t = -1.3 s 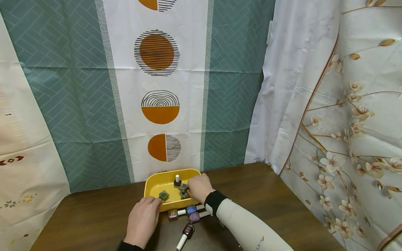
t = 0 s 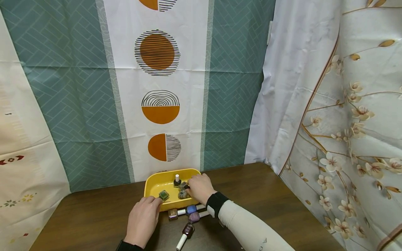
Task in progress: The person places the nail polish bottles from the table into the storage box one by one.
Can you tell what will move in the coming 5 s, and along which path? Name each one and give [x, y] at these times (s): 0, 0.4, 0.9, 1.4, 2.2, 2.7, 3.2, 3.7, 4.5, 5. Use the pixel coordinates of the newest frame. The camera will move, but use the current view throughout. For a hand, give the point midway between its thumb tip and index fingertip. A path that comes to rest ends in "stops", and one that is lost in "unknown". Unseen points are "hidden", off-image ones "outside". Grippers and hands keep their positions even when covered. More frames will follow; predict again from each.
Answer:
right hand: [187, 190] [185, 188] [185, 187] [187, 193] [199, 204] [209, 209] [214, 215] [216, 217] [218, 219] [219, 221]

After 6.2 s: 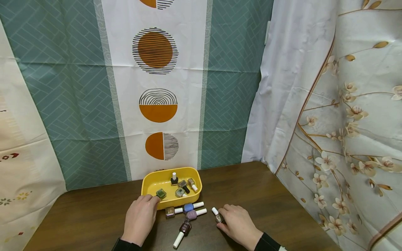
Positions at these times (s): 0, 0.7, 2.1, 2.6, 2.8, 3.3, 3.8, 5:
slim bronze glitter nail polish with white cap: [217, 215] [216, 214] [205, 199] [201, 194] [198, 193] [195, 188] [193, 183] [185, 180]
right hand: [217, 222] [215, 221] [205, 203] [201, 199] [199, 198] [195, 193] [192, 188] [186, 187]

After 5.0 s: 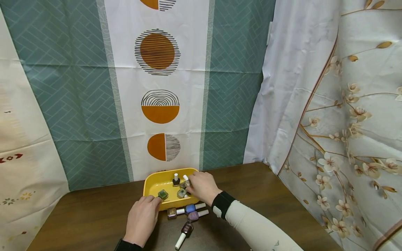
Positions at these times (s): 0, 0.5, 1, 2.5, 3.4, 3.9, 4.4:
slim bronze glitter nail polish with white cap: [187, 181] [186, 183] [185, 183] [186, 186] hidden hidden [187, 195]

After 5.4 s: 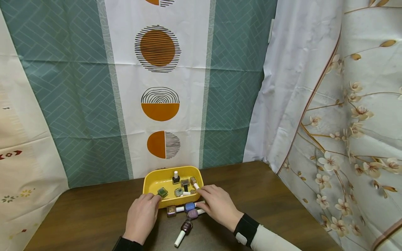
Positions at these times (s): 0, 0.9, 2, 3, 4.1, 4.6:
right hand: [195, 198] [200, 214] [201, 216] stops

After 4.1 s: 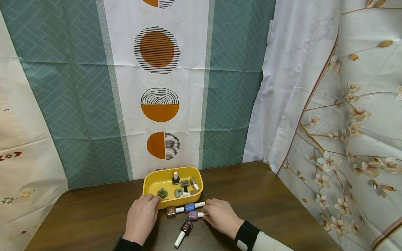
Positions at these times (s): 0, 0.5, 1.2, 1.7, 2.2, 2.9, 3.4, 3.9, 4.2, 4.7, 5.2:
purple nail polish with white cap: [195, 215] [195, 215] [196, 213] [195, 210] [194, 202] [190, 191] [188, 188] [187, 185] [186, 184] [183, 184] [184, 188]
right hand: [201, 218] [202, 217] [203, 215] [202, 211] [201, 203] [196, 193] [194, 190] [192, 187] stops

